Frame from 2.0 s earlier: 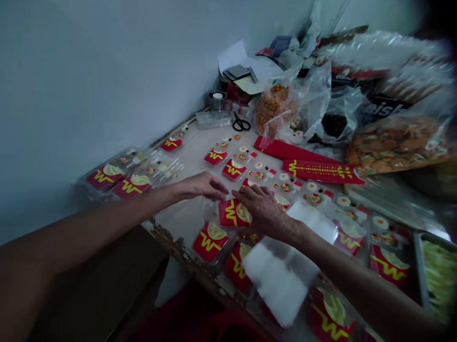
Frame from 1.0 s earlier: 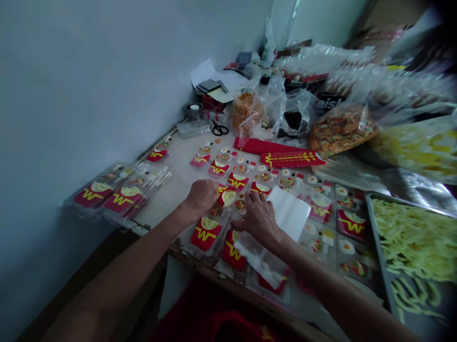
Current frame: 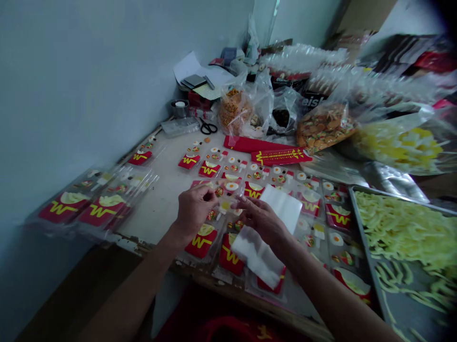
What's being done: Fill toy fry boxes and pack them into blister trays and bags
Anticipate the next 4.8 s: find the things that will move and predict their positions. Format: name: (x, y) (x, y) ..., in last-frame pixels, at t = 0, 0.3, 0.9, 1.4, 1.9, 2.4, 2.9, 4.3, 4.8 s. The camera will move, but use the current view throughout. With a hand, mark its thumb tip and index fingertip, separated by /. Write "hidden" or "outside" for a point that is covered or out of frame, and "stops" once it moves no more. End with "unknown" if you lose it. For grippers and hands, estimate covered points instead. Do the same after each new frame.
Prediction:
blister tray with red toy fry box: (220, 201) (200, 198) (210, 200) (217, 195) (228, 197) (233, 196) (225, 196) (244, 191) (239, 188)
clear plastic sleeve bag: (214, 199) (200, 198) (211, 200) (217, 196) (228, 197) (233, 196) (225, 196) (244, 191) (239, 188)
left hand: (211, 194)/(214, 197) (225, 204)/(230, 209) (206, 219)/(210, 182) (185, 218)/(193, 183) (219, 214)/(220, 177) (217, 210)/(217, 180) (215, 212)/(215, 181) (221, 198)/(223, 170) unknown
right hand: (242, 198)/(236, 203) (229, 202)/(234, 207) (240, 194)/(241, 197) (248, 185)/(254, 187) (247, 185)/(249, 185) (238, 186)/(238, 185) (250, 188)/(245, 188) (251, 178)/(257, 174) (453, 125)/(449, 130)

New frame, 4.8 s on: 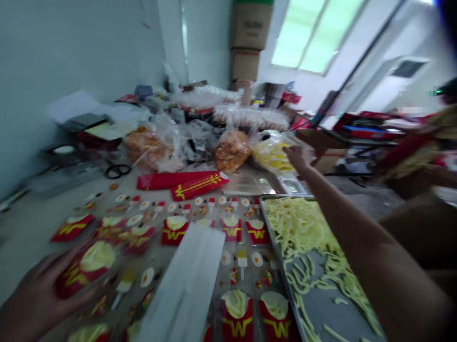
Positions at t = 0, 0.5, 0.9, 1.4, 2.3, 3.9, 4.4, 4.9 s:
blister tray with red toy fry box: (129, 258) (124, 260) (118, 262) (68, 262) (46, 340) outside stops
clear plastic sleeve bag: (129, 258) (125, 260) (118, 262) (68, 262) (46, 340) outside stops
clear plastic sleeve bag: hidden hidden hidden hidden hidden (186, 293) (103, 298) outside

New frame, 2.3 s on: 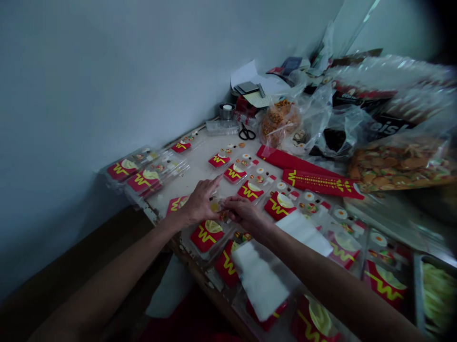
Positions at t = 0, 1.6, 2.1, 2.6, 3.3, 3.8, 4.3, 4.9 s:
blister tray with red toy fry box: (194, 206) (138, 155) stops
clear plastic sleeve bag: (194, 206) (138, 155) stops
blister tray with red toy fry box: (214, 226) (214, 226) (214, 226) (215, 227) (236, 202) (267, 196) (269, 191) (265, 195)
clear plastic sleeve bag: hidden (282, 256) (252, 212) (177, 205) (181, 211) (196, 216) (196, 232) (207, 234)
left hand: (222, 214)/(224, 175) (292, 234)/(273, 223) (265, 205)/(257, 197) (186, 196)/(180, 198) (187, 196)/(180, 196) (204, 194)/(198, 194) (216, 202)/(208, 202) (227, 218)/(218, 204)
right hand: (220, 201)/(223, 204) (329, 241)/(323, 239) (278, 188)/(276, 182) (223, 241)/(205, 212) (235, 214)/(213, 183) (262, 207)/(251, 177) (265, 203)/(257, 171) (258, 204)/(254, 173)

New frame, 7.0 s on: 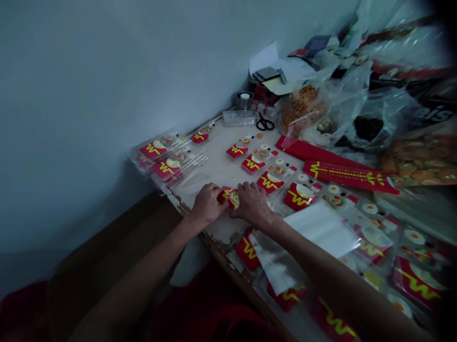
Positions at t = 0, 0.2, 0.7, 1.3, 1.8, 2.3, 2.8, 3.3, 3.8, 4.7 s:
blister tray with red toy fry box: (239, 199) (241, 199) (242, 199) (243, 199) (243, 199) (241, 200) (236, 202) (242, 198) (232, 195) (174, 155)
clear plastic sleeve bag: (201, 193) (203, 191) (207, 193) (210, 191) (212, 191) (213, 193) (224, 198) (242, 198) (232, 195) (175, 156)
left hand: (226, 201)/(226, 192) (229, 202)/(229, 190) (231, 203)/(228, 193) (233, 193)/(228, 192) (234, 192)/(227, 193) (232, 192)/(230, 194) (240, 196)/(240, 197) (240, 191)/(240, 192) (239, 215)/(243, 179) (196, 162)/(189, 149)
right hand: (232, 212)/(239, 191) (232, 212)/(240, 186) (246, 222)/(251, 186) (244, 221)/(249, 193) (243, 220)/(248, 194) (243, 221)/(247, 190) (243, 219)/(248, 184) (271, 207)/(268, 209) (261, 195)/(259, 199) (378, 216)/(371, 211)

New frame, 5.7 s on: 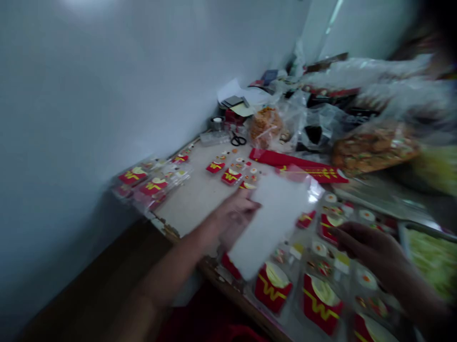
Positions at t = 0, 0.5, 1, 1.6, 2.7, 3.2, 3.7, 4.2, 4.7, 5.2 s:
whitish stack of plastic bags: (271, 220) (188, 229) (208, 205) (189, 229) stops
blister tray with red toy fry box: (184, 155) (184, 155) (182, 155) (213, 140) (294, 200) (297, 196) (298, 193) (285, 200) (278, 208) (279, 215)
clear plastic sleeve bag: hidden hidden hidden (188, 219) (218, 224) (226, 230) (228, 232) (234, 233) (228, 222) (231, 220)
left hand: (261, 208)/(261, 202) (187, 212)/(191, 203) (203, 207)/(199, 201) (194, 200)/(197, 197) (237, 190)/(234, 194) (242, 196)/(239, 201) (252, 204)/(242, 202) (260, 210)/(252, 198) (252, 195)/(245, 189) (254, 200)/(252, 199)
right hand: (326, 228)/(330, 238) (236, 174)/(235, 175) (188, 161)/(172, 155) (207, 151)/(209, 134) (290, 211)/(282, 181) (289, 207)/(282, 174) (289, 203)/(283, 170) (277, 211)/(274, 176) (274, 219)/(264, 187) (277, 229)/(260, 197)

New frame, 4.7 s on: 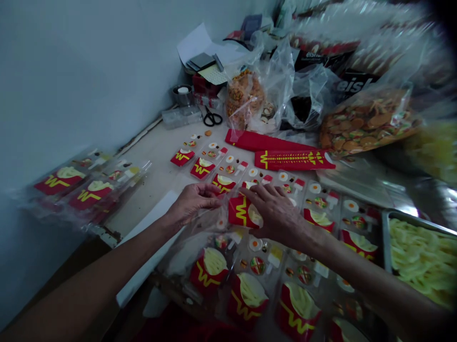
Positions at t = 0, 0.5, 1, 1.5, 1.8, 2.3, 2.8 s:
blister tray with red toy fry box: (257, 215) (258, 224) (249, 226) (248, 230) (248, 230) (245, 236) (243, 228)
clear plastic sleeve bag: (193, 242) (197, 238) (205, 228) (208, 222) (211, 222) (225, 230) (239, 227)
left hand: (224, 203)/(218, 192) (227, 209)/(226, 204) (231, 204)/(239, 188) (226, 229)/(234, 209) (227, 219)/(229, 216) (232, 228)/(236, 229) (230, 221)/(232, 224)
right hand: (252, 227)/(241, 189) (256, 240)/(236, 202) (234, 243)/(242, 201) (245, 261)/(257, 217) (244, 259)/(258, 220) (242, 259)/(252, 221) (278, 255)/(270, 249)

